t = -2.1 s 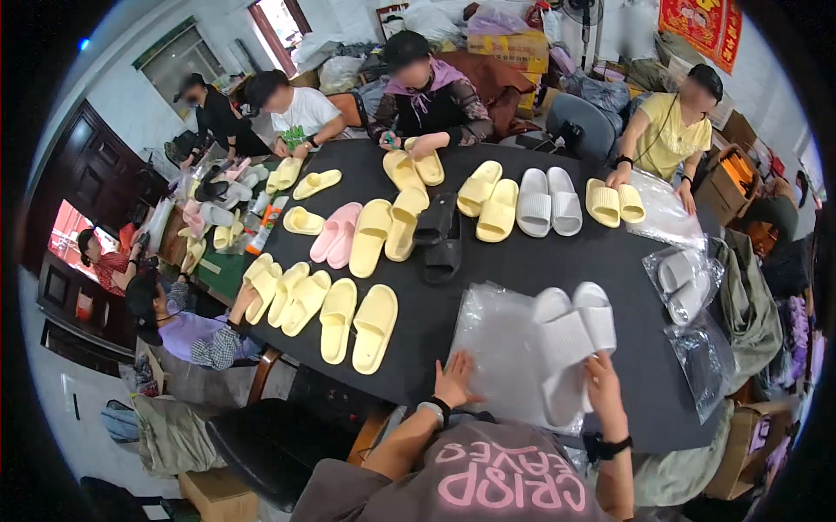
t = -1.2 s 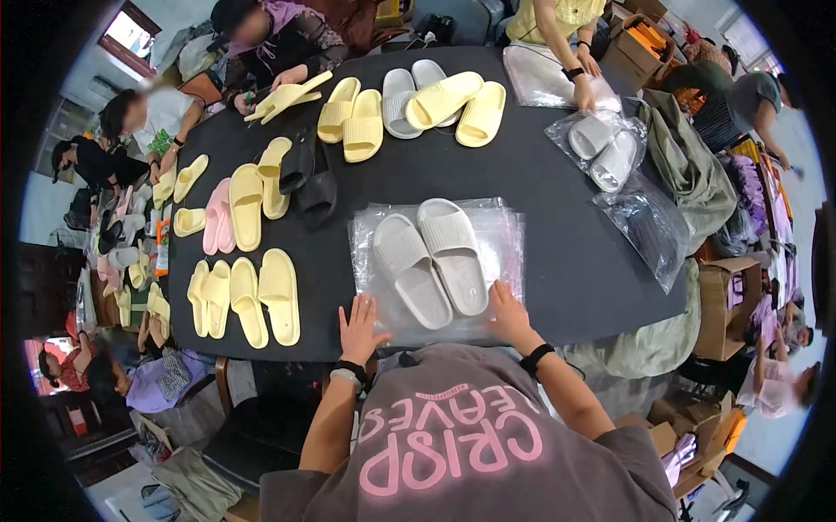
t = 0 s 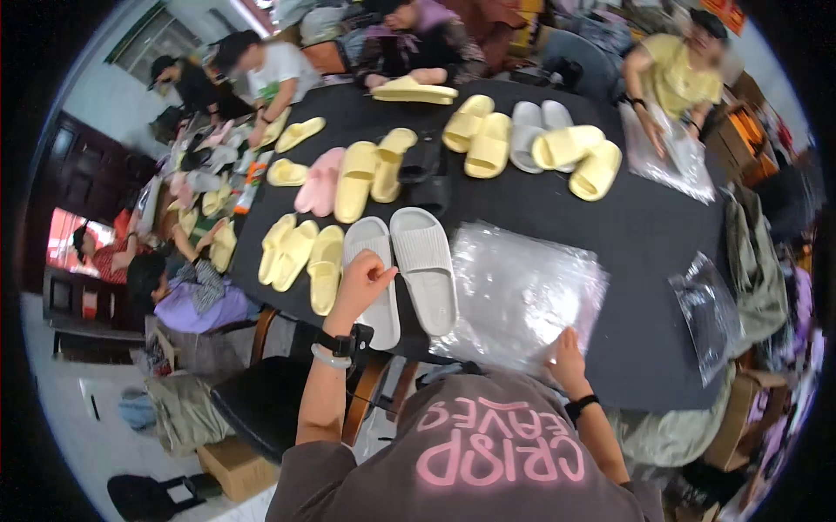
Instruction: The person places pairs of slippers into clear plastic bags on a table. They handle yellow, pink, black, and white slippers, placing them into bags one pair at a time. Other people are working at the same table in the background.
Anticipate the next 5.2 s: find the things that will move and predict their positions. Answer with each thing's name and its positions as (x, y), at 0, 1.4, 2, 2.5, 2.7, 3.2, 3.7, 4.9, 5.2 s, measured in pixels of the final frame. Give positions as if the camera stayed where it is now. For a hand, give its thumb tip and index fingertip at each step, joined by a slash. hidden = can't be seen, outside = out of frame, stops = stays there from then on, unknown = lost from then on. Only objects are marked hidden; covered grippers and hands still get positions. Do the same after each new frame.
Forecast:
pair of white slippers: (398, 277) (292, 220) stops
pair of black slippers: (707, 313) (707, 313) (707, 313) (707, 313) (707, 313) (707, 313) (707, 313) (715, 305) (709, 273)
single clear plastic bag: (707, 317) (707, 317) (707, 317) (707, 317) (707, 317) (707, 317) (707, 317) (717, 304) (714, 269)
left hand: (394, 272)/(375, 276) (456, 306)/(434, 282) (444, 312)/(423, 295) (462, 299)/(442, 281) (459, 308)/(445, 286) (488, 274)/(495, 242) (482, 305)/(495, 274) (494, 328)/(505, 311) (486, 333)/(499, 312)
right hand: (548, 363)/(565, 331) (569, 331)/(595, 319) (579, 340)/(597, 331) (563, 341)/(577, 333) (560, 354)/(576, 339) (548, 370)/(552, 330) (542, 367)/(546, 329) (722, 331)/(724, 336) (699, 317)/(709, 318)

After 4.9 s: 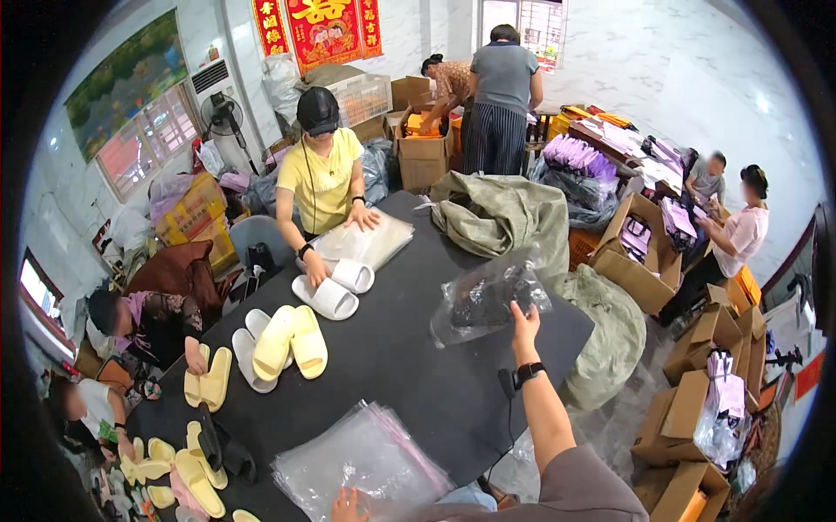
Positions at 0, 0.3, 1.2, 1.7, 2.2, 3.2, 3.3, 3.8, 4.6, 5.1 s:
pair of black slippers: (494, 298) (425, 325) (378, 443) (376, 443) (364, 455) (362, 478) (362, 478) (361, 482) (372, 450) (352, 475)
single clear plastic bag: (491, 299) (420, 322) (377, 451) (380, 449) (369, 459) (363, 477) (364, 478) (361, 476) (349, 481) (358, 477)
left hand: (362, 503)/(356, 487) (368, 507)/(358, 488) (339, 487)/(343, 487) (334, 493)/(336, 491) (336, 495)/(338, 496) outside/(313, 510) outside/(316, 507) outside/(324, 501) outside/(322, 500) (345, 518)/(319, 500)
right hand: (519, 305)/(527, 302) (448, 367)/(457, 356) (417, 434)/(423, 414) (395, 416)/(406, 405) (386, 421)/(387, 423) (402, 464)/(397, 465) (404, 475)/(393, 473) (371, 491)/(363, 489) (384, 460)/(381, 445) (409, 485)/(398, 473)

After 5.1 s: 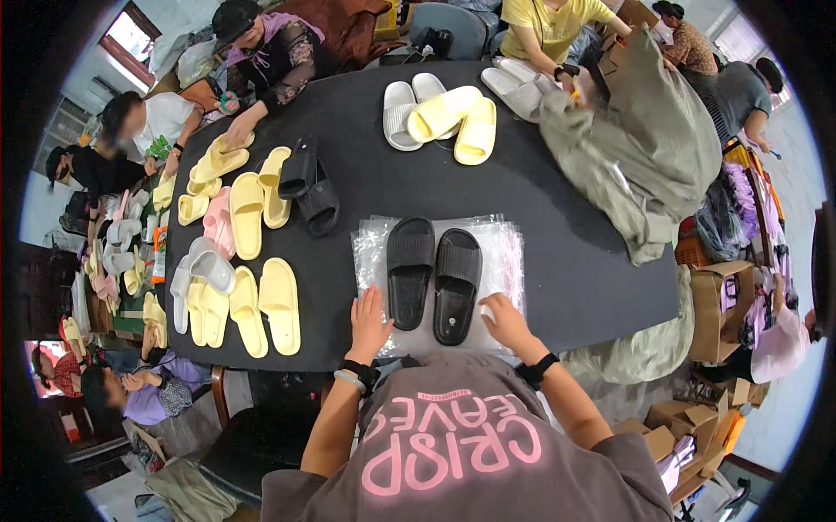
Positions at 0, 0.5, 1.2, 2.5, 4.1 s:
pair of black slippers: (434, 279) (435, 276) (266, 284) (184, 284) (184, 284)
left hand: (392, 321)/(382, 288) (448, 310)/(441, 304) (254, 283)/(242, 294) (280, 316)/(267, 290) (382, 323)/(368, 308)
right hand: (482, 321)/(480, 303) (488, 325)/(486, 304) (494, 325)/(491, 302) (494, 329)/(496, 305) (507, 310)/(517, 288)

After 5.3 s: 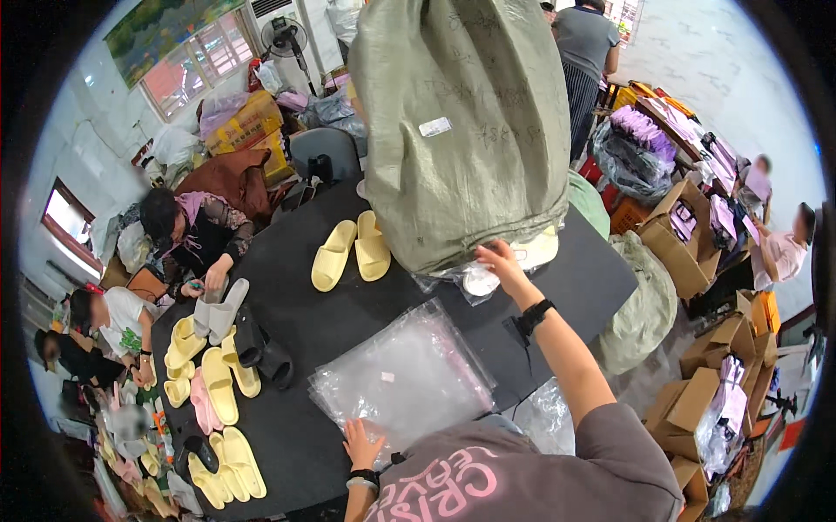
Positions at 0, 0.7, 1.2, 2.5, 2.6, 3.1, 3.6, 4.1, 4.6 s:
large green woven sack: (464, 130) (469, 129) (490, 90) (414, 221) (423, 250) (406, 252) (332, 324) (242, 403) (277, 486)
left hand: (385, 440)/(358, 420) (385, 439)/(358, 418) (356, 416)/(334, 395) (268, 347)/(289, 318) (269, 332)/(320, 308) (361, 341)/(361, 324) (381, 439)/(380, 416) (304, 516)/(218, 514) (344, 508)/(314, 499)
right hand: (480, 248)/(482, 241) (500, 213)/(489, 221) (616, 150)/(594, 127) (419, 390)/(349, 364) (376, 437)/(345, 426) (404, 403)/(393, 403) (356, 377)/(342, 345) (341, 409)/(319, 383) (322, 509)/(289, 497)

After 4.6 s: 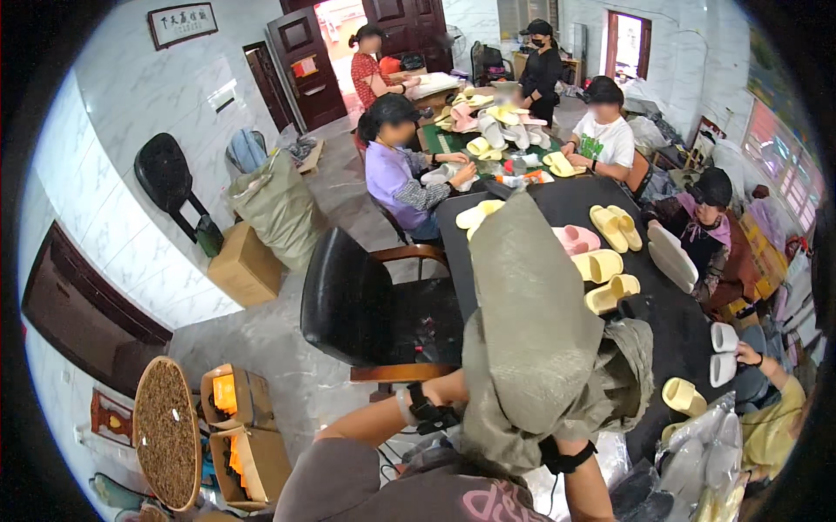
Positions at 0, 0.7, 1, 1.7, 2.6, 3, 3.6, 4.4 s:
large green woven sack: (542, 339) (240, 403) (273, 447) (316, 194) hidden hidden hidden hidden
left hand: (504, 400)/(517, 371) (222, 410)/(220, 415) (257, 442)/(247, 443) (308, 250)/(306, 240) (526, 437)/(561, 417) (518, 437)/(554, 422) (500, 447)/(533, 429) (513, 454)/(541, 461)
right hand: (524, 390)/(538, 356) (523, 428)/(528, 407) (525, 447)/(526, 429) (514, 431)/(518, 417) outside outside outside (349, 502)/(344, 504)

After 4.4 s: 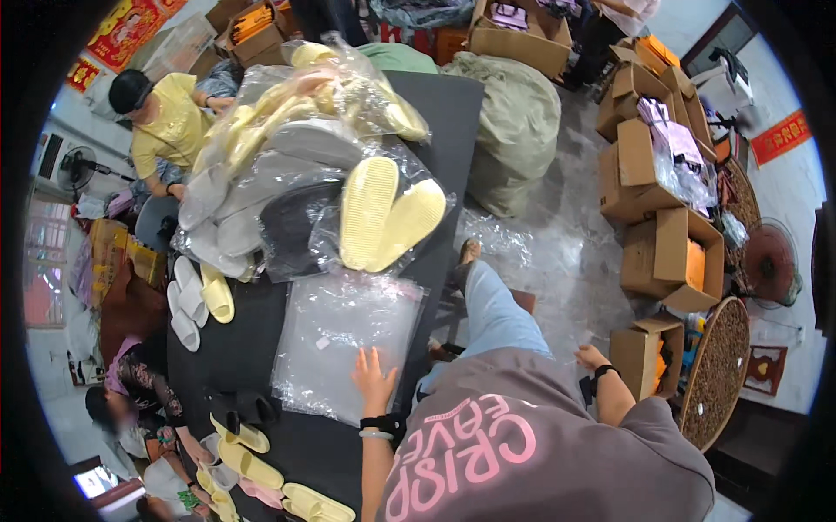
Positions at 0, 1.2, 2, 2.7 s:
bagged pair of yellow slippers: (385, 217) (398, 235) (361, 359) (361, 359)
left hand: (396, 373)/(374, 350) (386, 209)/(371, 201) (404, 433)/(403, 424) (366, 163)/(359, 151)
right hand: (574, 355)/(578, 348) (447, 223)/(440, 217) (413, 284)/(393, 299) (574, 280)/(573, 274)

